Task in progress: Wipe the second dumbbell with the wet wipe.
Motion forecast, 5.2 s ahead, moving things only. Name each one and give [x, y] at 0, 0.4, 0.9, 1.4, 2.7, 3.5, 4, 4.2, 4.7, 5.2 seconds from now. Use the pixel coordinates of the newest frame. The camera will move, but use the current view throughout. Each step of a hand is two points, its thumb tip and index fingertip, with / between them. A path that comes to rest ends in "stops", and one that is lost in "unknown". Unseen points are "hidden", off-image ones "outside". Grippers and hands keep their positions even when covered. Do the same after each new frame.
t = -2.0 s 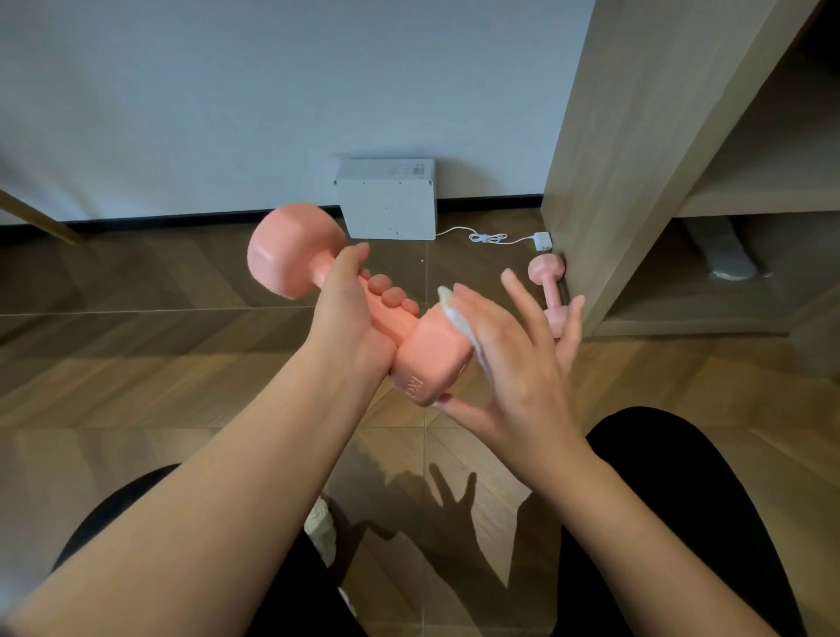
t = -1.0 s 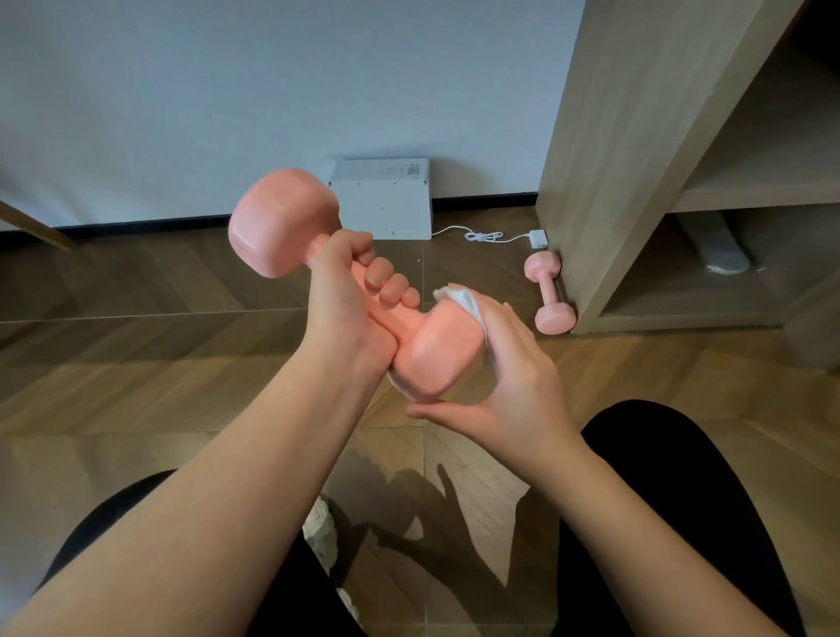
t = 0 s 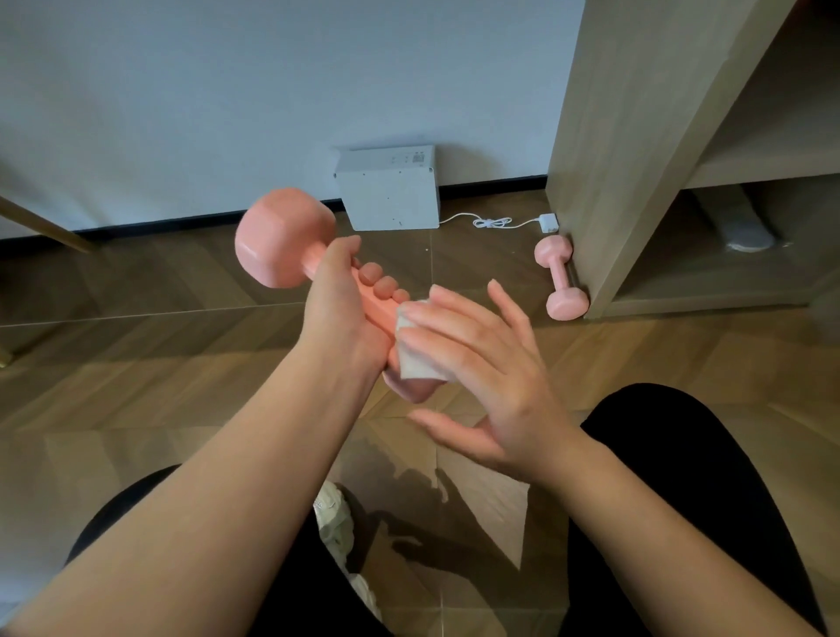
pink dumbbell: [360, 296] [360, 295] [362, 291] [370, 281] [358, 295] [359, 278] [360, 285] [366, 281] [379, 274] [378, 289]
white wet wipe: [417, 347] [452, 314] [464, 295] [481, 298] [446, 324] [484, 330] [454, 328] [485, 306] [495, 302] [493, 333]
left hand: [369, 237]/[361, 267] [368, 240]/[354, 264] [373, 242]/[356, 264] [378, 226]/[367, 250] [360, 236]/[352, 261] [358, 219]/[352, 246] [364, 230]/[353, 255] [368, 227]/[356, 251] [374, 202]/[378, 234] [389, 221]/[373, 250]
right hand: [407, 387]/[408, 317] [461, 341]/[440, 291] [484, 320]/[454, 288] [414, 370]/[445, 294] [441, 340]/[434, 287] [422, 358]/[442, 302] [405, 379]/[437, 286] [405, 396]/[452, 290] [420, 376]/[469, 276] [444, 373]/[452, 305]

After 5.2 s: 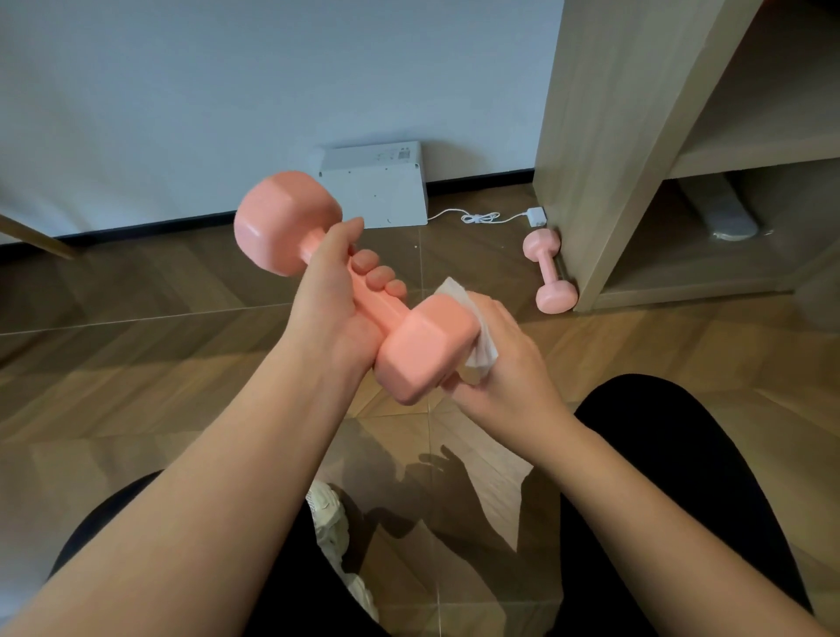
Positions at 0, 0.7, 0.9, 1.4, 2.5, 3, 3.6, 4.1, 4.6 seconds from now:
pink dumbbell: [360, 288] [349, 303] [353, 301] [359, 308] [355, 312] [366, 319] [398, 293] [402, 298] [388, 300]
white wet wipe: [478, 328] [410, 363] [424, 374] [429, 374] [426, 383] [433, 381] [450, 371] [449, 372] [447, 365]
left hand: [368, 219]/[353, 248] [388, 252]/[361, 273] [392, 250]/[364, 271] [399, 254]/[381, 267] [395, 239]/[370, 249] [404, 253]/[384, 256] [409, 240]/[406, 249] [413, 266]/[419, 251] [424, 239]/[406, 237]
right hand: [430, 370]/[436, 301] [382, 439]/[377, 354] [377, 421]/[395, 356] [388, 412]/[408, 353] [411, 411]/[404, 354] [399, 420]/[408, 359] [405, 409]/[431, 347] [405, 407]/[427, 356] [403, 410]/[423, 347]

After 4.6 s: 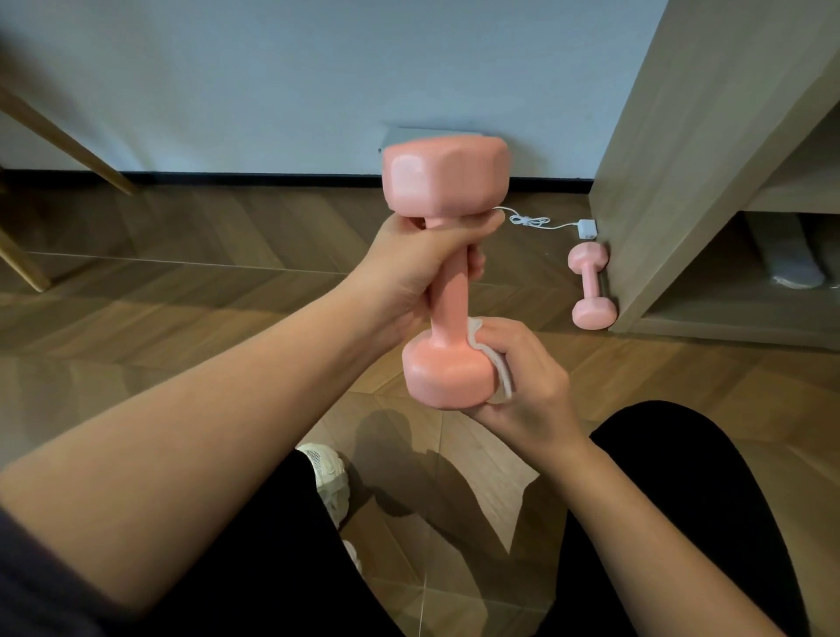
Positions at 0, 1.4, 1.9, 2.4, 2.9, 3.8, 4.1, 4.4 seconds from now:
pink dumbbell: [449, 280] [450, 288] [437, 286] [454, 289] [449, 284] [447, 297] [451, 300] [464, 306]
white wet wipe: [491, 355] [500, 356] [490, 355] [484, 359] [494, 356] [514, 324] [486, 350] [470, 351]
left hand: [497, 225]/[479, 219] [491, 234]/[477, 237] [480, 222]/[458, 238] [513, 247]/[475, 248] [486, 231]/[476, 233] [486, 250]/[479, 248] [491, 251]/[484, 250] [505, 258]/[497, 260]
right hand: [438, 391]/[471, 333] [440, 394]/[472, 337] [441, 384]/[463, 332] [435, 407]/[440, 344] [443, 390]/[469, 334] [519, 322]/[523, 298] [520, 328]/[470, 338] [453, 350]/[464, 337]

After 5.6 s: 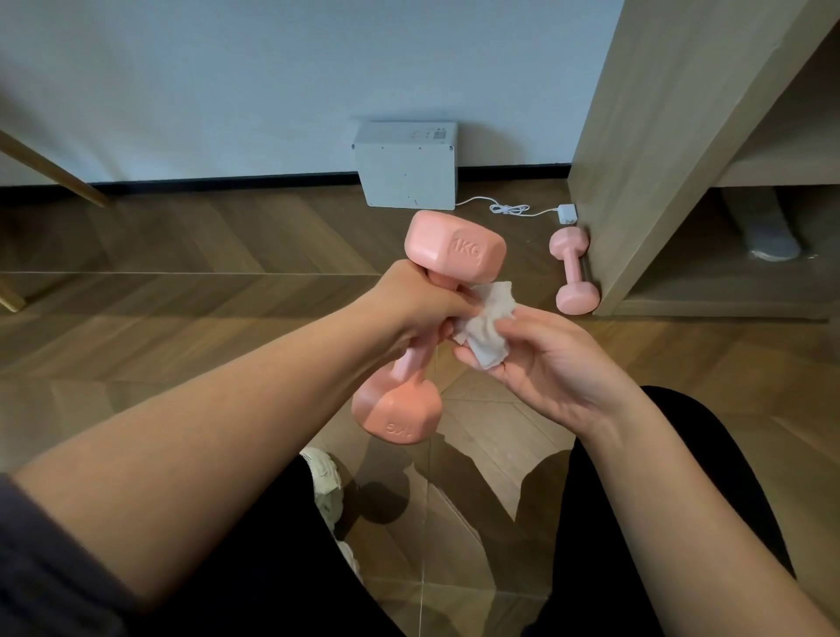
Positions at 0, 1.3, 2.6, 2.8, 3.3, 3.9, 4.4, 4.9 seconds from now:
pink dumbbell: [424, 334] [431, 318] [516, 245] [518, 247] [524, 303] [541, 307] [549, 313] [550, 305]
white wet wipe: [486, 323] [433, 378] [478, 254] [486, 253] [540, 268] [574, 290] stops
left hand: [466, 317]/[465, 306] [482, 272]/[475, 272] [484, 277]/[488, 296] [490, 279]/[488, 298] [499, 336]/[459, 325] [509, 347]/[471, 307] [522, 361]/[478, 279] [526, 351]/[490, 275]
right hand: [485, 326]/[460, 309] [425, 371]/[426, 361] [466, 243]/[452, 252] [474, 226]/[467, 247] [533, 235]/[525, 249] [560, 243]/[572, 281] [557, 264]/[571, 288] [558, 253]/[573, 289]

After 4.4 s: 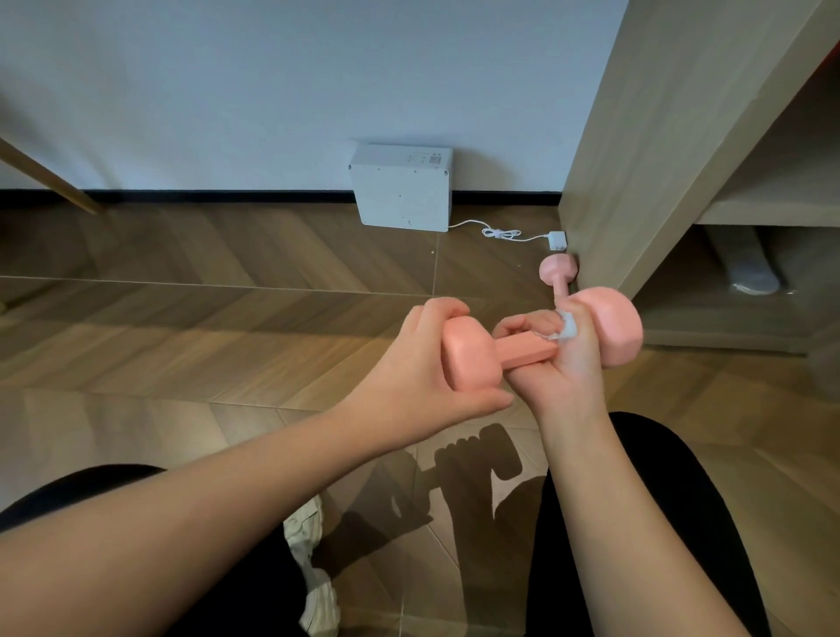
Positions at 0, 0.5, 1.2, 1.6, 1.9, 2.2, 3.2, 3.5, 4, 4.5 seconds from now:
pink dumbbell: [535, 344] [537, 336] [530, 313] [536, 333] [531, 323] [543, 290] [573, 297] [558, 293] [546, 315] [528, 328]
white wet wipe: [564, 326] [562, 322] [510, 311] [560, 308] [544, 304] [504, 304] [516, 305] [521, 312] [566, 302] [535, 312]
left hand: [507, 392]/[467, 307] [511, 383]/[478, 303] [498, 377]/[469, 288] [469, 331]/[484, 374] [464, 312]/[478, 371] [439, 277]/[483, 393] [469, 300]/[495, 340] [452, 278]/[516, 369] [462, 300]/[488, 351] [490, 399]/[484, 301]
right hand: [544, 295]/[558, 319] [546, 284]/[559, 320] [466, 289]/[448, 297] [557, 268]/[552, 280] [542, 261]/[539, 263] [455, 296]/[438, 279] [466, 299]/[467, 278] [470, 306]/[459, 288] [567, 272]/[569, 258] [513, 285]/[515, 297]

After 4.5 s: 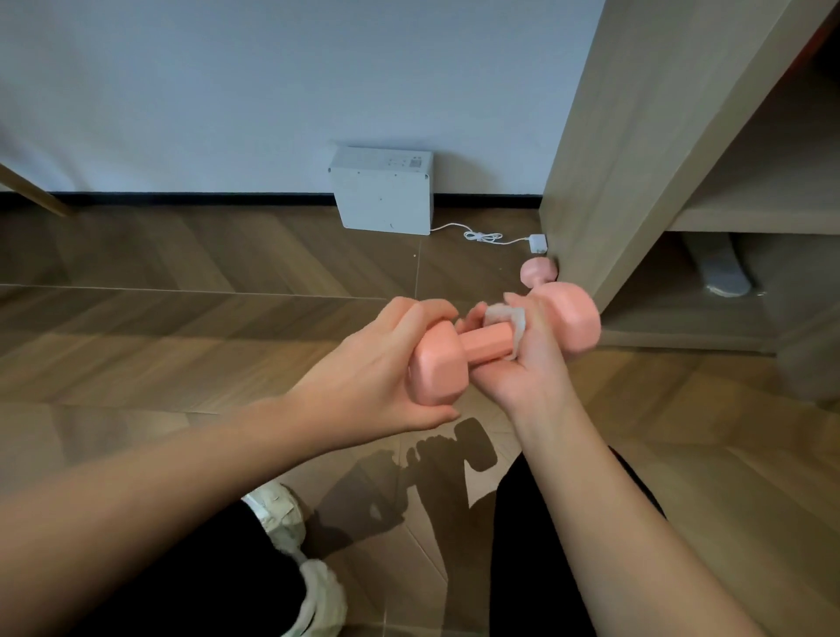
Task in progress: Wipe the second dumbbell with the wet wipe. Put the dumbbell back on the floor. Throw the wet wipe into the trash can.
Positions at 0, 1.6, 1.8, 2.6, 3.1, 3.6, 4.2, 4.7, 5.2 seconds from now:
pink dumbbell: [500, 340] [490, 293] [494, 290] [506, 286] stops
white wet wipe: [508, 323] [508, 346] [544, 340] [549, 325] [548, 325] [547, 325] [554, 341] [566, 272] hidden
left hand: [461, 415]/[455, 315] [461, 350]/[483, 315] [473, 336]/[490, 306] [516, 326]/[512, 293] [517, 332]/[515, 307] [508, 333]/[518, 308] [505, 336]/[502, 291] [518, 266]/[513, 235] unknown
right hand: [486, 296]/[488, 309] [498, 351]/[499, 346] [538, 339]/[544, 333] [558, 326]/[551, 314] [560, 327]/[550, 312] [561, 326]/[550, 309] [562, 344]/[554, 317] [564, 275]/[562, 192] unknown

